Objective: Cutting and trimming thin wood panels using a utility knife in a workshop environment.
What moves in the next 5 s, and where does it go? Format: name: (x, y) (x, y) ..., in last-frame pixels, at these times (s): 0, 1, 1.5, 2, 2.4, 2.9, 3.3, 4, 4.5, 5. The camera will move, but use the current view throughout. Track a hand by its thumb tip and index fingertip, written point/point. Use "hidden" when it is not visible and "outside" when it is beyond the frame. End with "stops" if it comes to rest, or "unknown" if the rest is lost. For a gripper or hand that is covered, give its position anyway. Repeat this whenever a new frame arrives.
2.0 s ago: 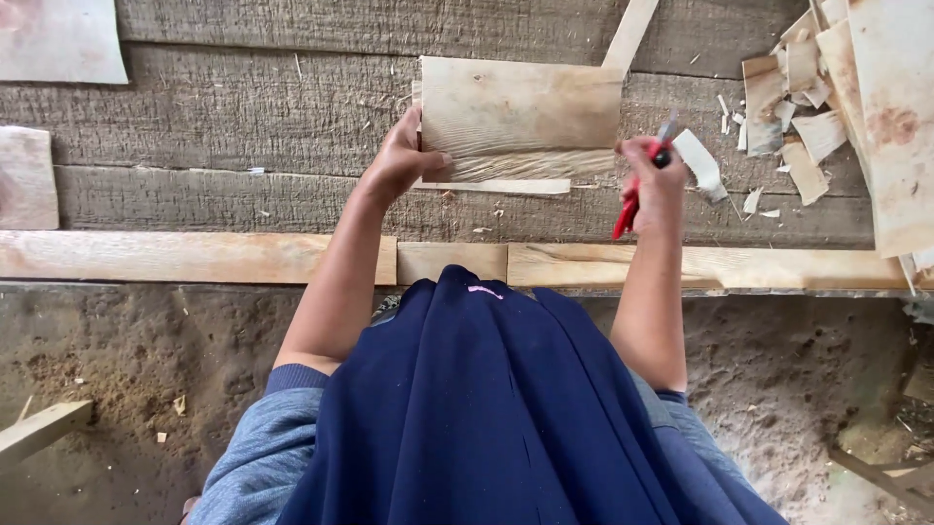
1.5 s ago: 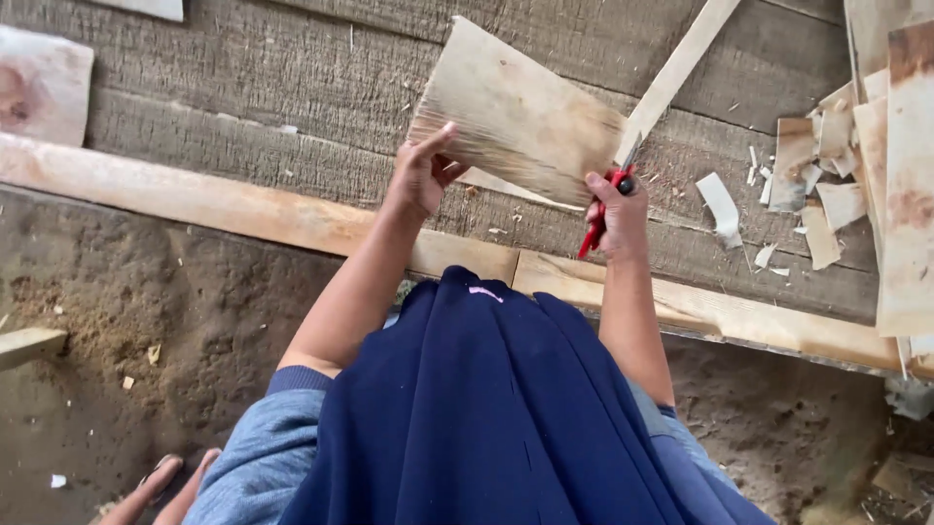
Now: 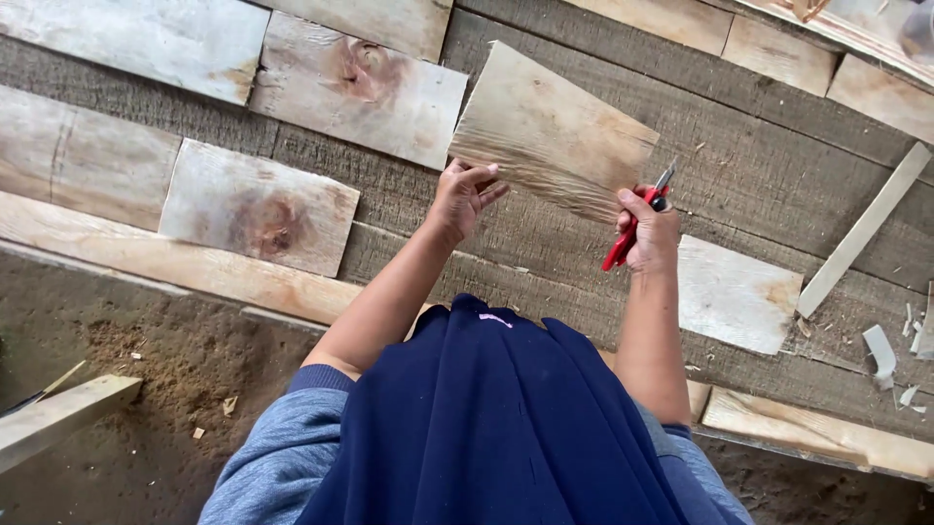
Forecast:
red utility knife: (641, 217) (573, 282) (620, 217) (617, 159) (617, 139) (612, 130) (614, 128) (622, 127) (606, 144) (599, 147)
wood panel with ridged, split edge: (552, 134) (479, 236) (522, 156) (514, 91) (508, 66) (503, 57) (506, 55) (509, 50) (521, 42) (518, 48)
left hand: (493, 169)/(484, 154) (513, 252)/(512, 217) (519, 212)/(519, 170) (532, 161)/(527, 118) (530, 149)/(524, 108) (531, 129)/(520, 93) (529, 114)/(520, 79) stops
right hand: (622, 191)/(637, 190) (549, 267)/(561, 261) (601, 197)/(615, 193) (594, 138)/(610, 135) (592, 120)/(607, 115) (585, 115)/(601, 112) (589, 116)/(605, 112) (599, 104)/(617, 119) (591, 154)/(614, 121) (590, 163)/(609, 131)

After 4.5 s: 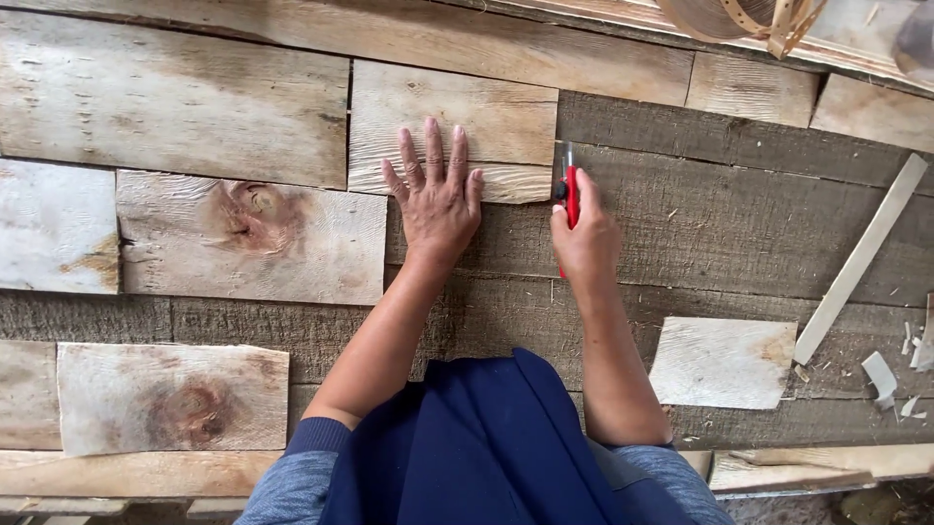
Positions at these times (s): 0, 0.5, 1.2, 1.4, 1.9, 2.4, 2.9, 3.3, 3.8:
red utility knife: (571, 197) (562, 196) (562, 204) (561, 205) (560, 204) (557, 217) (573, 212) (539, 241) (597, 297)
wood panel with ridged, split edge: (452, 133) (449, 138) (452, 131) (453, 131) (449, 130) (451, 126) (454, 124) (474, 140) (474, 140)
left hand: (476, 170)/(458, 126) (475, 172)/(458, 129) (475, 170)/(452, 128) (474, 171)/(460, 128) (472, 170)/(457, 126) (480, 168)/(456, 124) (481, 162)/(456, 118) (521, 247)/(525, 207) (571, 314)/(567, 281)
right hand: (555, 209)/(577, 169) (554, 214)/(572, 177) (555, 222)/(572, 185) (554, 221)/(573, 184) (555, 222)/(571, 184) (552, 236)/(570, 198) (560, 233)/(580, 205) (525, 259)/(535, 243) (587, 303)/(600, 305)

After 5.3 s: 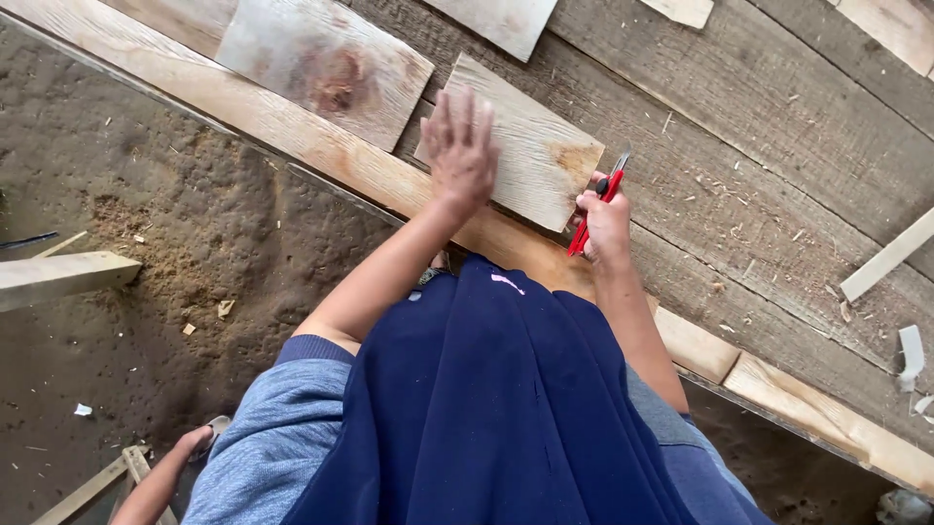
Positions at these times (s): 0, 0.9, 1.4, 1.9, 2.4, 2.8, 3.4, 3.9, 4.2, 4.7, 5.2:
red utility knife: (601, 201) (592, 198) (588, 196) (521, 242) (515, 238) (517, 240) (533, 240) (582, 185) (584, 185) (538, 120) (534, 120)
pale wood panel with yellow corner stain: (511, 143) (505, 149) (514, 142) (531, 147) (538, 147) (543, 146) (544, 143) (533, 138) (532, 136) (527, 134) (522, 131)
left hand: (498, 143)/(482, 99) (510, 164)/(498, 121) (510, 163)/(500, 120) (493, 164)/(491, 137) (467, 187)/(466, 179) (465, 187)/(465, 181) (510, 173)/(509, 134) (508, 174)/(506, 132) (510, 175)/(508, 131) (513, 180)/(511, 136) (516, 183)/(508, 134)
right hand: (582, 199)/(591, 175) (575, 203)/(589, 177) (570, 202)/(576, 191) (509, 250)/(522, 234) (510, 250)/(516, 227) (508, 251)/(515, 227) (519, 248)/(523, 230) (560, 202)/(606, 164) (563, 202)/(607, 158) (529, 146)/(535, 94) (521, 146)/(535, 91)

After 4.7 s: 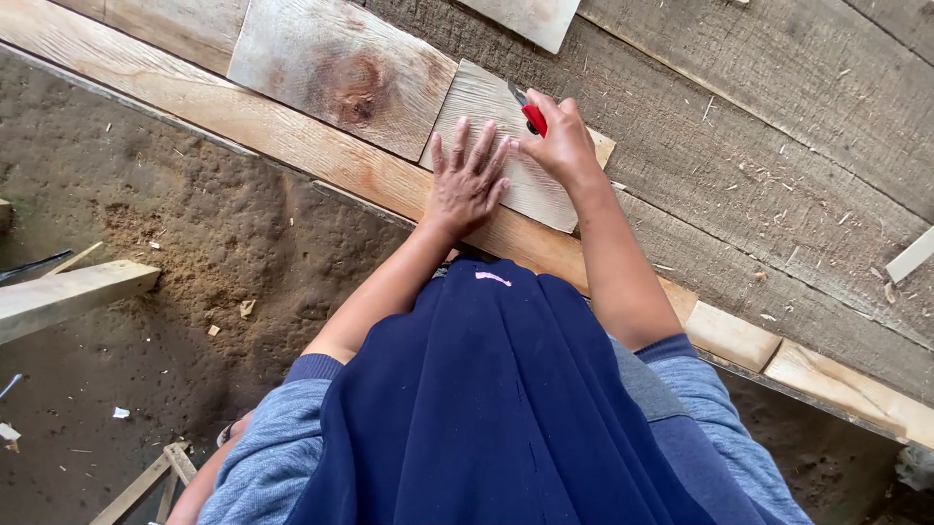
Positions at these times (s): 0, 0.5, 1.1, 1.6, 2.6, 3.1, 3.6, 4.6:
red utility knife: (533, 115) (528, 115) (552, 172) (547, 181) (487, 91) (485, 89) (485, 88) (492, 91)
pale wood panel with yellow corner stain: (517, 146) (517, 143) (516, 143) (498, 148) (505, 161) stops
left hand: (510, 179)/(505, 133) (513, 182)/(502, 132) (511, 185)/(503, 135) (517, 199)/(490, 136) (545, 207)/(500, 121) stops
right hand: (524, 144)/(528, 88) (516, 145)/(527, 84) (534, 214)/(562, 136) (532, 204)/(543, 146) (488, 108)/(494, 87) (490, 106)/(495, 83) (493, 109)/(498, 78) (503, 114)/(510, 95)

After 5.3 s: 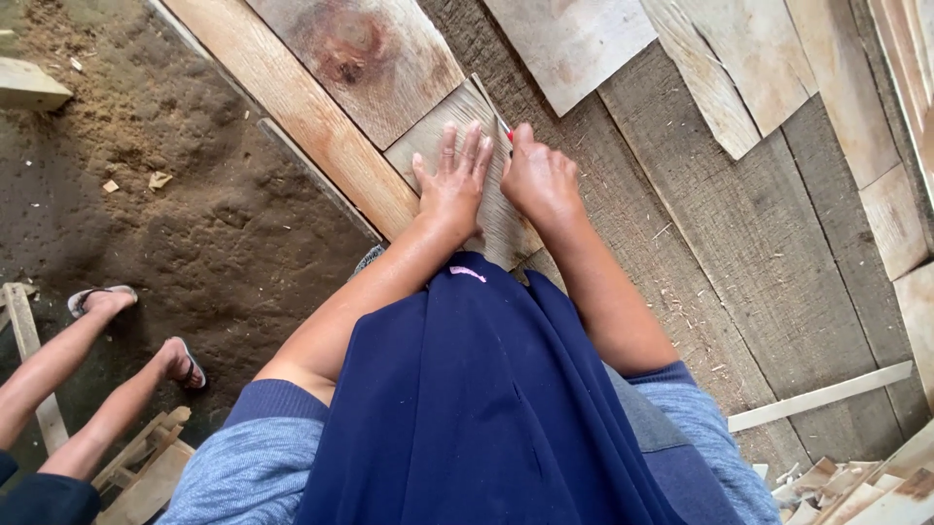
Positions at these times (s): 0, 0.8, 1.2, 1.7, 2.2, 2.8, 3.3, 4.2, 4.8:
red utility knife: (509, 136) (523, 158) (525, 159) (522, 160) (523, 160) (532, 177) (540, 193) (540, 189) (531, 178)
pale wood panel with yellow corner stain: (470, 175) (465, 168) (465, 162) (455, 151) (445, 141) stops
left hand: (471, 234)/(486, 145) (469, 229)/(490, 141) (465, 218)/(498, 143) (443, 191)/(499, 128) (456, 181)/(495, 138) (435, 181)/(509, 127) (429, 174)/(506, 125) stops
right hand: (509, 159)/(519, 151) (522, 182)/(534, 172) (523, 183)/(535, 174) (523, 178)/(534, 176) (526, 183)/(534, 175) (538, 197)/(544, 189) (556, 213)/(552, 210) (538, 206)/(552, 195) (528, 195)/(543, 188)

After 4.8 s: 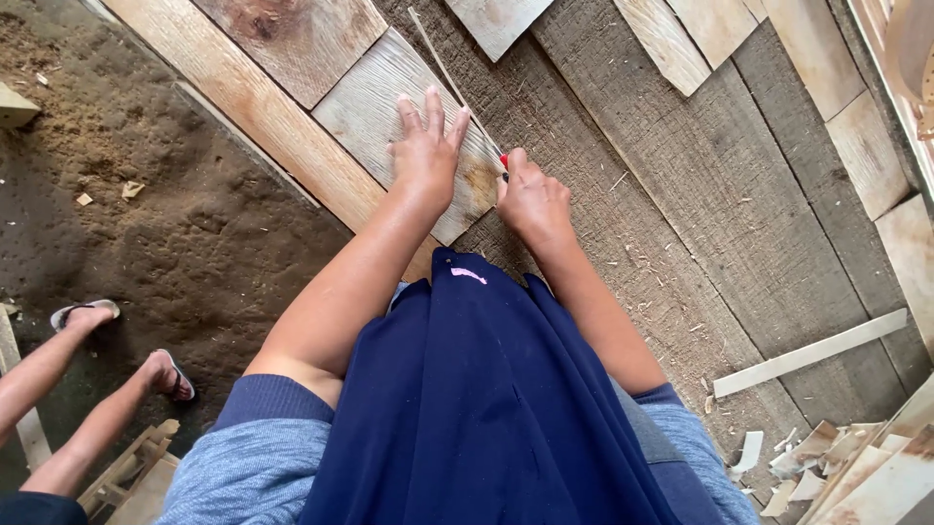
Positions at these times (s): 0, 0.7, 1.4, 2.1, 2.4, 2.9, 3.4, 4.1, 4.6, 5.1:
red utility knife: (504, 160) (508, 166) (526, 187) (540, 184) (521, 159) (563, 252) (511, 247) (586, 241) (640, 418) (622, 446)
pale wood panel with yellow corner stain: (413, 133) (408, 125) (421, 125) (436, 136) (436, 139) (451, 144) (484, 168) (465, 146) stops
long thin wood sliver: (457, 93) (457, 93) (457, 93) (457, 93) (470, 90) (634, 202) (634, 202) (636, 168) (725, 398) (710, 421)
left hand: (402, 168)/(465, 107) (410, 176)/(471, 107) (410, 175)/(472, 104) (426, 161)/(459, 101) (431, 162)/(461, 106) (437, 156)/(482, 109) (442, 185)/(501, 132) (533, 242)/(566, 216) (572, 381)/(596, 381) (604, 457)/(621, 445)
right hand: (503, 178)/(517, 169) (521, 183)/(524, 181) (541, 207)/(538, 198) (531, 188)/(539, 184) (519, 166)/(527, 162) (554, 251)/(561, 245) (499, 244)/(511, 240) (575, 249)/(588, 243) (636, 405)/(640, 412) (616, 438)/(621, 438)

